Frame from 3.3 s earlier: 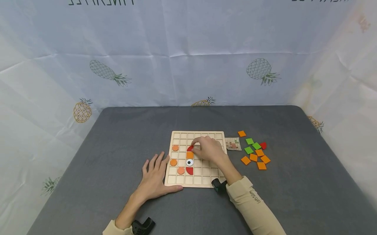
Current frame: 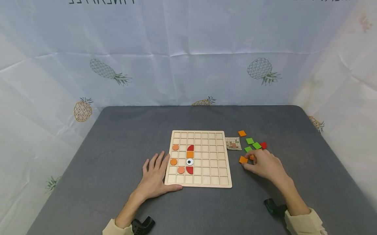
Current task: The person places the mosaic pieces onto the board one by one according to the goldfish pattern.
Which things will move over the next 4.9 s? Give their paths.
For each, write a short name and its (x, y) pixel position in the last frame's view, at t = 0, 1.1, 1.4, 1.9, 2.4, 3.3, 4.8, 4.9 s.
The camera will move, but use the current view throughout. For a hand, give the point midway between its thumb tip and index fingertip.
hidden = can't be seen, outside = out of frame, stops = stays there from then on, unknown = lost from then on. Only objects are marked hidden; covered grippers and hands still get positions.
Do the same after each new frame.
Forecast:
orange square tile: (243, 160) (229, 157) (223, 156) (213, 153) (204, 150) (197, 154) stops
right hand: (245, 164) (229, 160) (224, 159) (213, 156) (204, 152) (198, 157) (205, 155) (207, 156)

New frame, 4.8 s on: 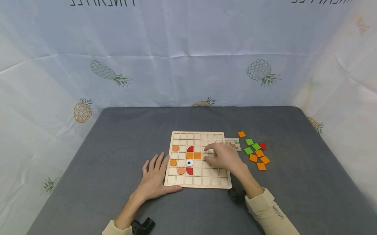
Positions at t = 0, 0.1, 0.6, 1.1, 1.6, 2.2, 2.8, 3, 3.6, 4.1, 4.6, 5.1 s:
orange square tile: (253, 158) (253, 158) (253, 158) (253, 158) (253, 158) (252, 158) (241, 157) (235, 159) (215, 161) (201, 161) (198, 163) (197, 163)
right hand: (204, 156) (207, 157) (231, 159) (250, 161) (253, 162) (253, 161) (241, 161) (234, 163) (215, 164) (201, 165) (196, 166) (196, 166)

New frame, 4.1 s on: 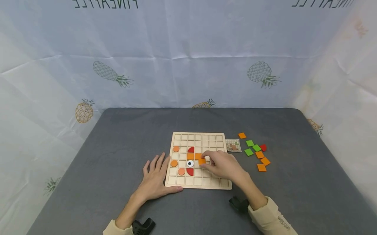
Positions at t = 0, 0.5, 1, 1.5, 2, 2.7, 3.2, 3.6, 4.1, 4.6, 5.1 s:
orange square tile: (262, 168) (262, 168) (262, 168) (262, 168) (262, 168) (262, 168) (262, 168) (262, 168) (260, 168) (255, 167) (242, 165)
right hand: (201, 165) (196, 167) (197, 167) (199, 167) (215, 165) (242, 169) (258, 170) (261, 172) (258, 172) (253, 171) (240, 169)

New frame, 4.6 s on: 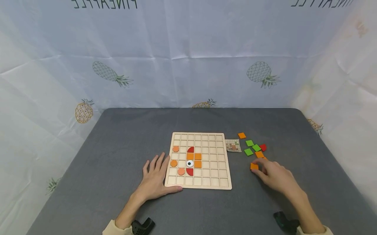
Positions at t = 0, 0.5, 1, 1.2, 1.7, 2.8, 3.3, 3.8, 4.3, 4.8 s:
orange square tile: (254, 167) (241, 165) (222, 161) (214, 161) (201, 166) (198, 171) stops
right hand: (253, 171) (240, 169) (221, 165) (212, 165) (198, 169) (196, 174) (196, 175) (198, 176) (206, 171) (240, 162)

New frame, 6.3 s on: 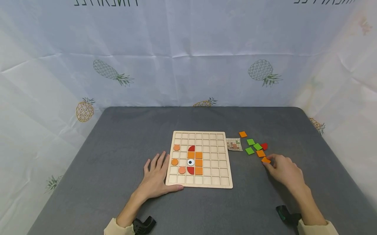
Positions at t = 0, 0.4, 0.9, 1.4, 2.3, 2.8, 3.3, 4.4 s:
orange square tile: (266, 160) (264, 160) (258, 157) (246, 158) (223, 162) (208, 168) (207, 170) (207, 171)
right hand: (268, 164) (265, 164) (259, 160) (247, 161) (223, 166) (208, 171) (206, 174) (209, 175)

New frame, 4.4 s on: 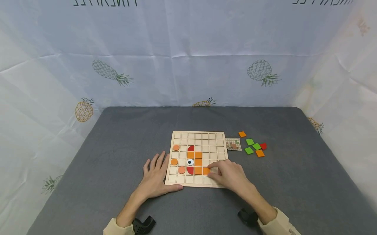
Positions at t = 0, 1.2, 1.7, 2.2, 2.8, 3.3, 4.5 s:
orange square tile: (260, 153) (260, 153) (260, 153) (260, 153) (258, 153) (259, 153) (228, 152)
right hand: (208, 174) (252, 155) (261, 155) (261, 157) (261, 157) (263, 157) (229, 154)

